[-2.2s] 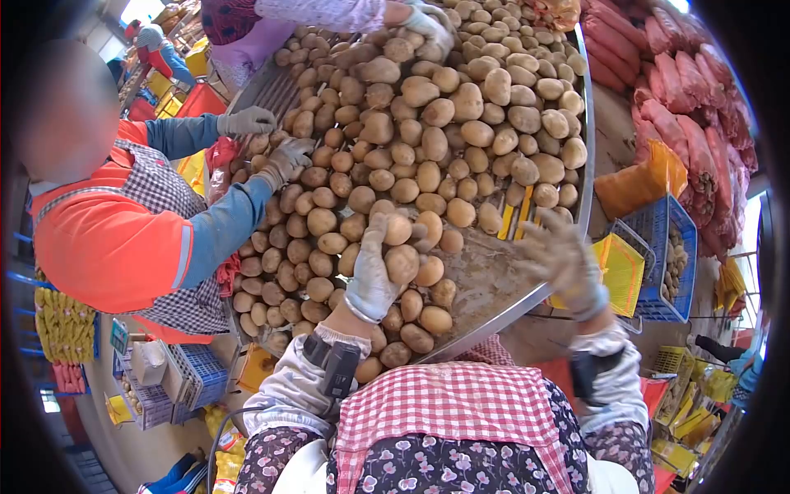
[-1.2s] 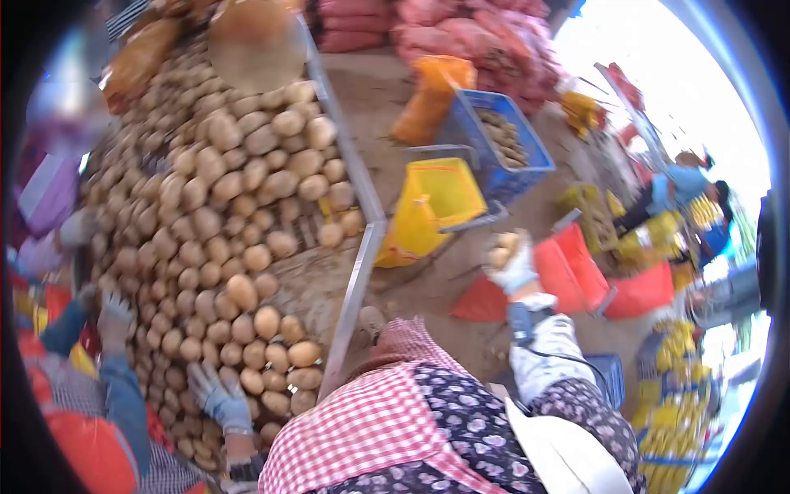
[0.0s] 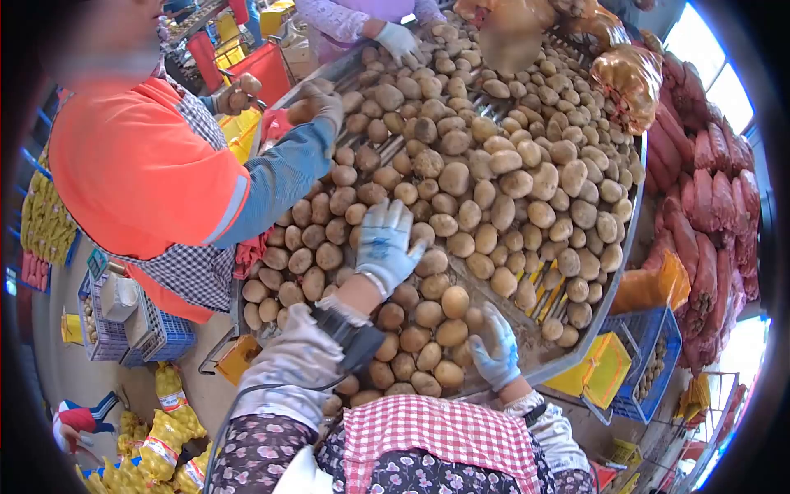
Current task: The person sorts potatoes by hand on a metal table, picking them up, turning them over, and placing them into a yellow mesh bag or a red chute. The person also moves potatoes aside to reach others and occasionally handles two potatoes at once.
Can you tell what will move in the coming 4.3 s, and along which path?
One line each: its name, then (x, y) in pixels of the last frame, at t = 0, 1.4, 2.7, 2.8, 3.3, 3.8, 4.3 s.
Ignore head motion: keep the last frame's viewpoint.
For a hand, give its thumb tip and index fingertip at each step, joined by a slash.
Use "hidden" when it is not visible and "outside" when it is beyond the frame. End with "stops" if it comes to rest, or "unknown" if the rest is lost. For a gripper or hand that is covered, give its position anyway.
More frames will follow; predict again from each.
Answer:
handful of small potatoes: hidden hidden (493, 293) (498, 299) (491, 321) (541, 402) (608, 476)
left hand: (419, 245)/(407, 219) (412, 174)/(398, 157) (425, 205)/(408, 175) (420, 213)/(405, 187) (481, 315)/(486, 283) (422, 327)/(429, 293) (413, 325)/(413, 294)
right hand: (469, 341)/(482, 309) (486, 298)/(479, 289) (514, 272)/(483, 278) (521, 275)/(483, 279) (533, 303)/(482, 302) (579, 394)/(545, 383) (611, 492)/(617, 468)

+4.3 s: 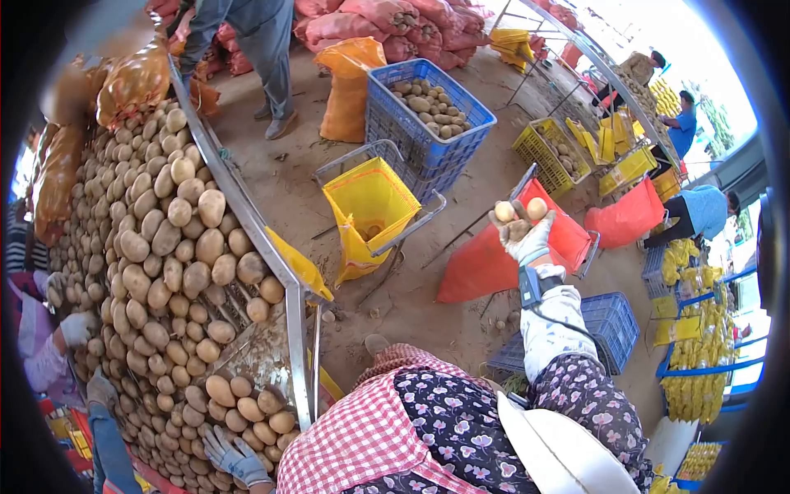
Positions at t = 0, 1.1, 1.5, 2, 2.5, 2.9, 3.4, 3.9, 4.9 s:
handful of small potatoes: hidden hidden hidden (228, 324) (210, 336) (222, 330) (228, 346) (227, 401) (239, 395)
left hand: (235, 437)/(214, 427) (236, 411)/(213, 401) (223, 383)/(206, 374) (200, 347)/(180, 343) (216, 395)/(198, 383) (190, 332)/(170, 328) (187, 403)/(191, 382) (217, 405)/(228, 400) (198, 388)/(207, 374)
right hand: (548, 211)/(512, 204) (227, 360)/(209, 339) (203, 347)/(188, 316) (213, 304)/(211, 324) (198, 306)/(189, 331) (210, 296)/(201, 328) (209, 318)/(204, 338) (208, 411)/(207, 402) (223, 369)/(230, 397)

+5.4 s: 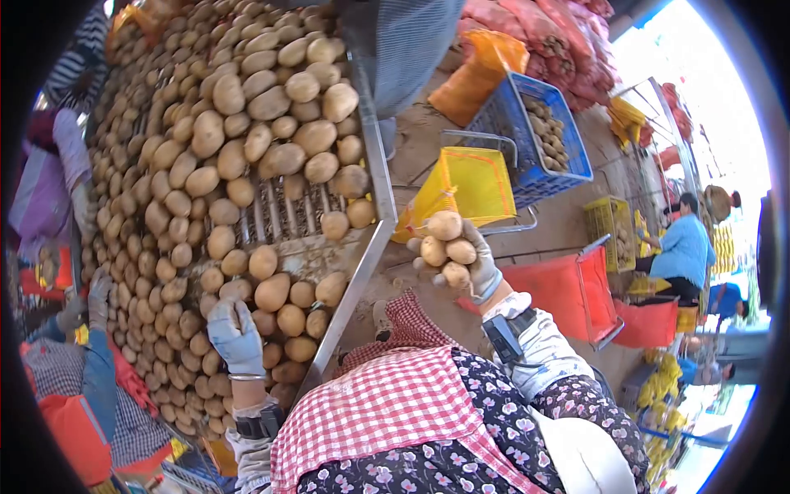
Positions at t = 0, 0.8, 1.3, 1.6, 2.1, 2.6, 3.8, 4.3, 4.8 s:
left hand: (231, 302)/(230, 300) (306, 304)/(323, 324) (346, 486)/(346, 488) (273, 428)/(277, 418) (250, 379)/(216, 363) (258, 416)/(226, 404) (197, 382)/(179, 375) (216, 406)/(195, 394) (210, 404)/(194, 389)
right hand: (470, 218)/(429, 224) (546, 226)/(528, 220) (275, 313)/(253, 283) (261, 308)/(256, 276) (273, 282)/(266, 278) (285, 385)/(241, 373) (229, 374)/(212, 365) (216, 374)/(215, 376) (247, 413)/(243, 402)

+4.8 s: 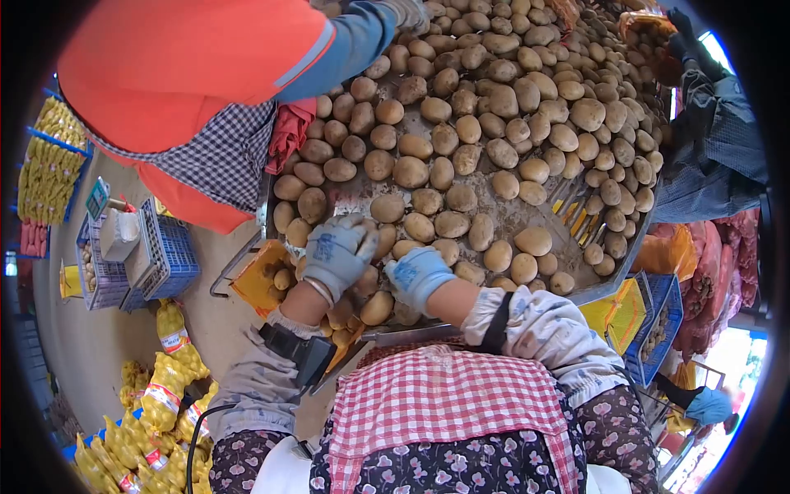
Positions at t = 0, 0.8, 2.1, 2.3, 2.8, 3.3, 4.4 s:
pair of small brown potatoes: hidden hidden (563, 250) (570, 268) (573, 350) hidden hidden
left hand: (376, 238)/(372, 210) (376, 200)/(372, 169) (399, 224)/(396, 173) (392, 199)/(375, 152) (421, 213)/(421, 173) (390, 236)/(374, 198) (370, 278)/(353, 242)
right hand: (398, 284)/(400, 271) (469, 199)/(479, 170) (584, 231)/(557, 226) (596, 245)/(567, 236) (594, 330)/(570, 331) (673, 380)/(672, 371) (456, 289)/(443, 247)

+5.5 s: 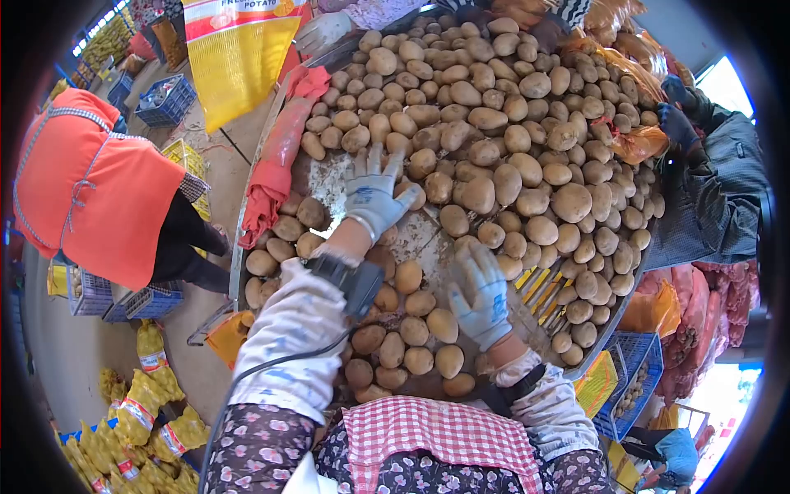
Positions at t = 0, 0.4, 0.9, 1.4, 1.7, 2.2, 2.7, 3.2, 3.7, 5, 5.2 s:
pair of large potatoes: hidden hidden hidden hidden (493, 207) (516, 273) (546, 339) hidden hidden hidden hidden
pair of large oval potatoes: hidden hidden hidden hidden hidden hidden hidden hidden hidden (532, 181) (514, 196)
round blemished potato: hidden (394, 227) (417, 216) stops
left hand: (412, 193)/(399, 159) (388, 251)/(390, 221) (387, 146)/(375, 130) (379, 262)/(379, 229) (458, 241)/(456, 209) (498, 273)/(496, 228) (421, 260)/(421, 222) (427, 325)/(433, 287) (451, 354)/(458, 322) (522, 190)/(540, 166) (511, 197)/(521, 169)
right hand: (449, 294)/(456, 258) (428, 211)/(435, 178) (453, 275)/(461, 245) (485, 214)/(500, 179) (488, 209)/(485, 185) (552, 266)/(522, 241) (576, 327)/(554, 313) (611, 374)/(624, 370) (539, 255)/(557, 224) (589, 288)/(561, 272) (597, 301)/(571, 277)

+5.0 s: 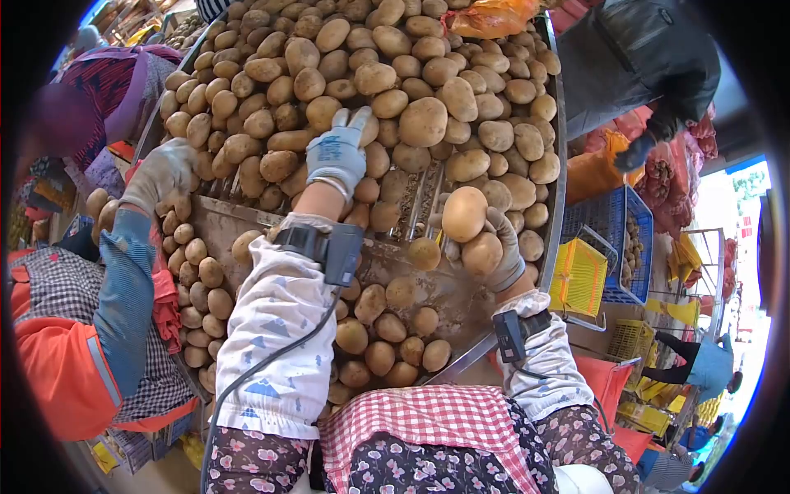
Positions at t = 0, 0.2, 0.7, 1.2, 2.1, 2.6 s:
pair of large round potatoes: (472, 232) (477, 246) (497, 295) (530, 324) hidden hidden
pair of large oval potatoes: (360, 131) (347, 161) (350, 185) (522, 300) hidden hidden
left hand: (355, 147)/(360, 110) (344, 165)/(338, 129) (358, 168)/(362, 165) (530, 305)/(515, 260) (299, 348)/(260, 327) (265, 408)/(245, 384)
right hand: (489, 208)/(447, 206) (506, 218)/(452, 212) (531, 272)/(483, 264) (560, 305)/(528, 297) (487, 294)/(493, 266) (381, 346)/(372, 330)

